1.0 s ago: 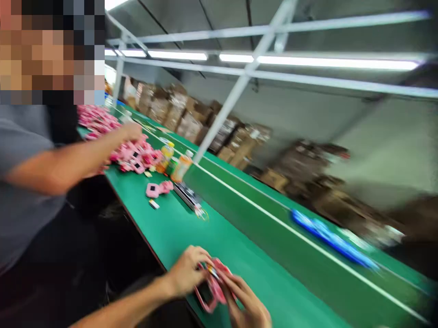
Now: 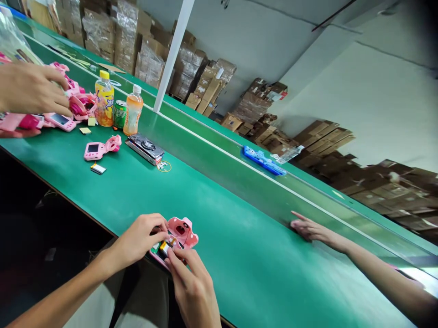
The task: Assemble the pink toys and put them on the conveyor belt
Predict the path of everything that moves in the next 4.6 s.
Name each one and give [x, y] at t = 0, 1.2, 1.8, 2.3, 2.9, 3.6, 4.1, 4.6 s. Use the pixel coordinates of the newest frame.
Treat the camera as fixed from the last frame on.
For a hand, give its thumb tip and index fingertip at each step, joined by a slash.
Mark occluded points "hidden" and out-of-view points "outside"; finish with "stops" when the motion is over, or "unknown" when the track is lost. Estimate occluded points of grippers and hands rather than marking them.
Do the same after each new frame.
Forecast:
pink toy camera: [174, 241] [210, 318] hidden hidden hidden [244, 259] [260, 179] [279, 192]
small silver battery: [166, 248] [172, 252] [170, 239] hidden hidden hidden hidden hidden
left hand: [169, 231]/[168, 239] [158, 255]/[175, 247] [155, 214]/[176, 198] [157, 200]/[173, 196] [164, 208]/[164, 203] [174, 213]/[174, 208] unknown
right hand: [174, 258]/[163, 250] [164, 199]/[178, 204] [178, 218]/[166, 207] [166, 219]/[164, 211] [178, 246]/[166, 233] [195, 232]/[196, 230] [236, 184]/[240, 184] [237, 187]/[248, 189]

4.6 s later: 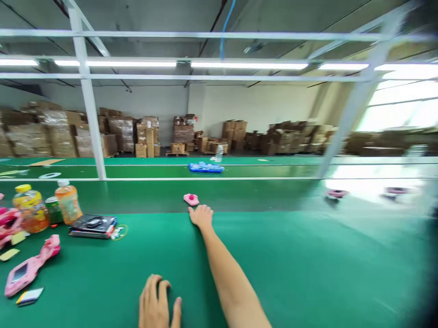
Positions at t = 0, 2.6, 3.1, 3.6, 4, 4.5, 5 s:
pink toy camera: hidden hidden outside outside outside outside [129, 319]
small silver battery: hidden hidden hidden hidden hidden [69, 287] [98, 313]

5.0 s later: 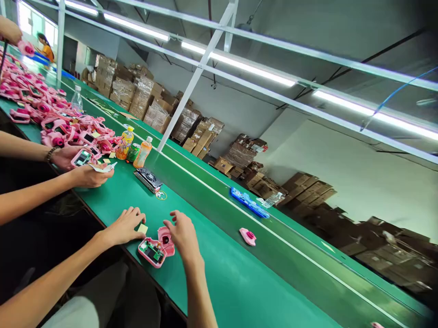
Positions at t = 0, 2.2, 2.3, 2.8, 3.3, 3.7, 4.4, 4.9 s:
pink toy camera: [157, 248] [152, 236] [152, 235] [151, 240] [154, 240] [152, 240] [152, 221] [161, 217]
small silver battery: [142, 229] [147, 237] [147, 238] [148, 233] [146, 237] [147, 242] [147, 227] hidden
left hand: [144, 232]/[144, 224] [144, 241]/[148, 240] [146, 243]/[150, 244] [144, 233]/[151, 238] [144, 236]/[148, 238] [137, 248]/[149, 245] [141, 223]/[148, 209] [155, 209]/[162, 208]
right hand: [164, 222]/[164, 218] [163, 279]/[157, 263] [153, 256]/[147, 246] [154, 242]/[147, 232] [151, 252]/[144, 238] [156, 262]/[152, 251] [160, 218]/[156, 213] [169, 214]/[168, 221]

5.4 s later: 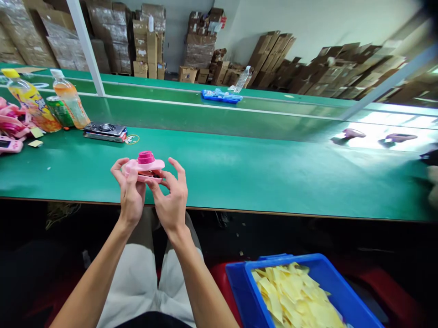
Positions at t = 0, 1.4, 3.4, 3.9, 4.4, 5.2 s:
pink toy camera: [144, 168] [152, 79] [176, 72] stops
left hand: [133, 166]/[128, 162] [134, 167]/[126, 156] [125, 165]/[121, 159] stops
right hand: [147, 179]/[149, 173] [181, 117]/[188, 116] [178, 138]/[178, 137] unknown

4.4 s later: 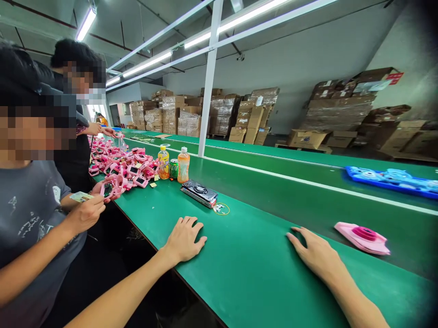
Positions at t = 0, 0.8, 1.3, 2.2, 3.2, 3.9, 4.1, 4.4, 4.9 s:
pink toy camera: [112, 189] [112, 189] [112, 189] [229, 290] [227, 278] stops
small silver battery: hidden hidden hidden [207, 250] [211, 238] [208, 245] [206, 241] [208, 241] [210, 245]
left hand: [205, 237]/[203, 226] [205, 237]/[204, 227] [195, 262]/[202, 260] [201, 246]/[205, 252] [216, 240]/[227, 246] [220, 250]/[226, 248] [218, 246]/[220, 242] [208, 240]/[216, 236] [214, 242]/[220, 235]
right hand: [289, 232]/[289, 229] [286, 233]/[288, 231] [246, 223]/[244, 219] [244, 247]/[260, 268] [215, 247]/[207, 245] [218, 244]/[213, 248] [217, 255]/[205, 251] [216, 258]/[206, 255] [213, 238]/[206, 238]

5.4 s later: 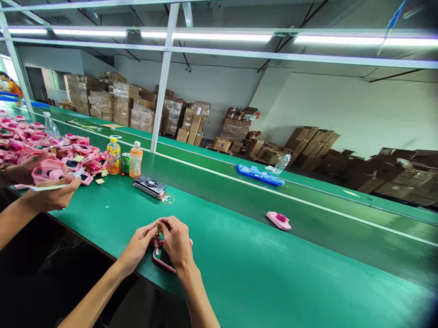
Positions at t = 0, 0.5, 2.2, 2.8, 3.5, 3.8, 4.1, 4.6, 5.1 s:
pink toy camera: [168, 254] [168, 254] [168, 254] [163, 247] [164, 246] [166, 247] [167, 248] [177, 257] [177, 250]
small silver battery: [159, 229] hidden [161, 251] [167, 256] [163, 260] [166, 260] [167, 262] [170, 262] hidden
left hand: [161, 227]/[166, 221] [164, 227]/[169, 228] [163, 254]/[165, 252] [158, 244]/[169, 237] [162, 246]/[164, 253] [162, 269]/[172, 254] [162, 267]/[174, 258] [163, 266]/[173, 249] [156, 236]/[164, 221]
right hand: [161, 222]/[155, 225] [161, 228]/[154, 230] [296, 303]/[297, 286] [173, 263]/[164, 253] [175, 269]/[162, 262] [175, 275]/[162, 261] [176, 269]/[170, 259] [158, 221]/[168, 222] [176, 238]/[168, 228]

